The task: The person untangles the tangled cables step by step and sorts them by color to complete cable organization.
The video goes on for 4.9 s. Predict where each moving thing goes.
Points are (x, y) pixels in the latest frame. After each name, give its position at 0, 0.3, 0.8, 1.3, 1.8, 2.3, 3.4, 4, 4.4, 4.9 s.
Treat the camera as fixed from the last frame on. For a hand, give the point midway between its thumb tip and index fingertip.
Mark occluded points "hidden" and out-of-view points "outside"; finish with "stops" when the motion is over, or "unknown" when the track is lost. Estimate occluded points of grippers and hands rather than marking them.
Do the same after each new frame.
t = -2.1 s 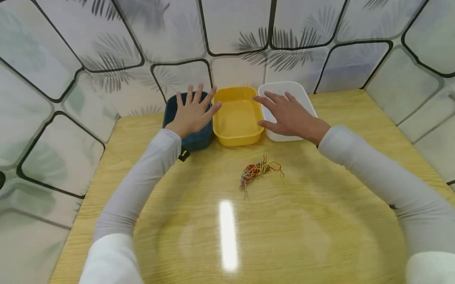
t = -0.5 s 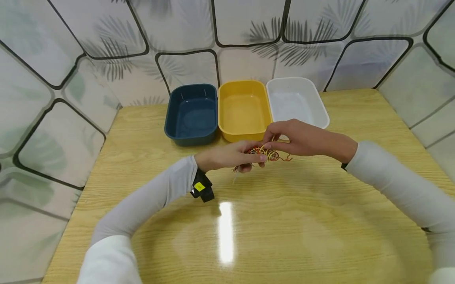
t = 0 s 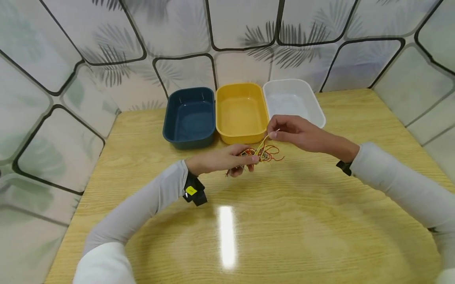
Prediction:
tangled bundle of colored cables: (256, 155) (252, 163) (258, 168) (255, 172) (240, 191) (235, 172) (237, 144) (248, 133) (249, 131) (246, 125)
thin yellow cable: (264, 142) (274, 119) (253, 146) (263, 144) (276, 159) (320, 68) (278, 112) (282, 98) stops
left hand: (256, 163) (253, 168) (265, 162) (253, 170) (237, 185) (241, 173) (243, 148) (249, 138) (246, 134) (242, 126)
right hand: (271, 135) (279, 113) (256, 142) (271, 143) (296, 148) (334, 79) (289, 118) (262, 136) stops

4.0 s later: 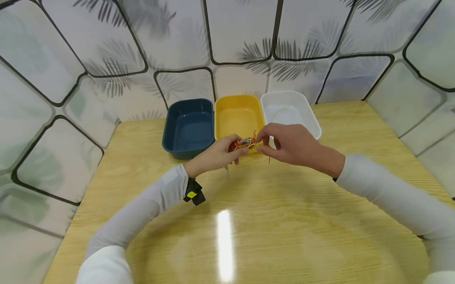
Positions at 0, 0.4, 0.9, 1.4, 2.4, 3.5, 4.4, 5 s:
tangled bundle of colored cables: (245, 144) (246, 141) (244, 135) (243, 130) (238, 120) (249, 153) (249, 152) (247, 126)
left hand: (246, 148) (244, 144) (240, 137) (241, 131) (233, 119) (246, 146) (241, 156) (238, 129)
right hand: (259, 146) (261, 143) (258, 144) (254, 142) (269, 129) (257, 150) unknown

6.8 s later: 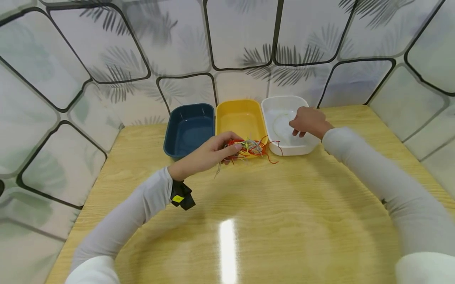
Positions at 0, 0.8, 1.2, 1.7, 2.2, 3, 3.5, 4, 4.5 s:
tangled bundle of colored cables: (250, 148) (247, 149) (249, 150) (250, 149) (245, 149) (246, 156) (247, 152) (242, 145) (241, 133)
thin yellow cable: (287, 126) (282, 128) (283, 126) hidden hidden hidden hidden (277, 121) (277, 121)
left hand: (242, 145) (240, 147) (243, 147) (243, 146) (240, 146) (245, 152) (244, 151) (239, 144) (235, 134)
right hand: (295, 127) (294, 130) (293, 126) (274, 121) (263, 147) (254, 150) (255, 145) (251, 152) (254, 167)

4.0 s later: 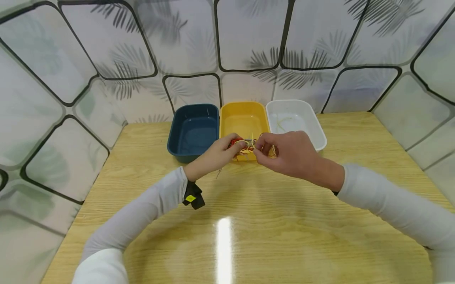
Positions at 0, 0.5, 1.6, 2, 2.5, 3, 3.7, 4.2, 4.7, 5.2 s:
tangled bundle of colored cables: (247, 146) (247, 133) (259, 165) (260, 161) (261, 166) (259, 163) (257, 164) (260, 169) (258, 173) (250, 154)
thin yellow cable: hidden (254, 158) (270, 131) (273, 129) (272, 132) (273, 132) (274, 150) (277, 151) (271, 156) (277, 156)
left hand: (245, 145) (241, 134) (255, 162) (255, 159) (256, 164) (254, 163) (254, 166) (253, 166) (252, 168) (246, 155)
right hand: (258, 153) (259, 168) (282, 118) (287, 114) (286, 115) (291, 113) (259, 159) (264, 155) (271, 156) (278, 156)

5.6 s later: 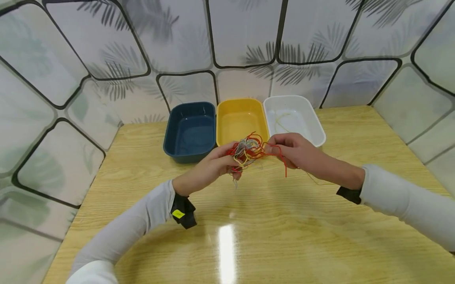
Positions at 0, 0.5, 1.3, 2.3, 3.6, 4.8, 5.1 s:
tangled bundle of colored cables: (247, 149) (236, 138) (246, 147) (239, 138) (243, 144) (222, 134) (229, 139)
thin yellow cable: (268, 148) (257, 159) (270, 142) (270, 144) hidden (306, 145) (304, 120)
left hand: (245, 153) (243, 144) (252, 155) (244, 147) (246, 154) (226, 141) (231, 146)
right hand: (267, 152) (260, 159) (270, 144) (273, 149) unknown

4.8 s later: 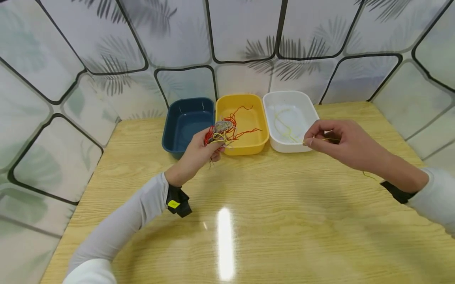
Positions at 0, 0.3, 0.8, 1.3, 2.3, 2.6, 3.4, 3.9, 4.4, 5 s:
tangled bundle of colored cables: (221, 131) (228, 136) (230, 143) (231, 145) (237, 141) (240, 147) (226, 146) (223, 142) (216, 139) (225, 156)
thin yellow cable: (307, 142) (305, 116) (287, 120) (281, 124) hidden hidden hidden hidden hidden hidden
thin red cable: hidden hidden hidden hidden (262, 148) (264, 157) (279, 146) (281, 146) (326, 147) (286, 117)
left hand: (225, 137) (231, 142) (233, 150) (232, 151) (240, 149) (243, 154) (229, 154) (226, 148) (220, 146) (228, 160)
right hand: (307, 142) (305, 116) (286, 109) (282, 119) (267, 156) (258, 157) (298, 131) (304, 131) (325, 117) (284, 89)

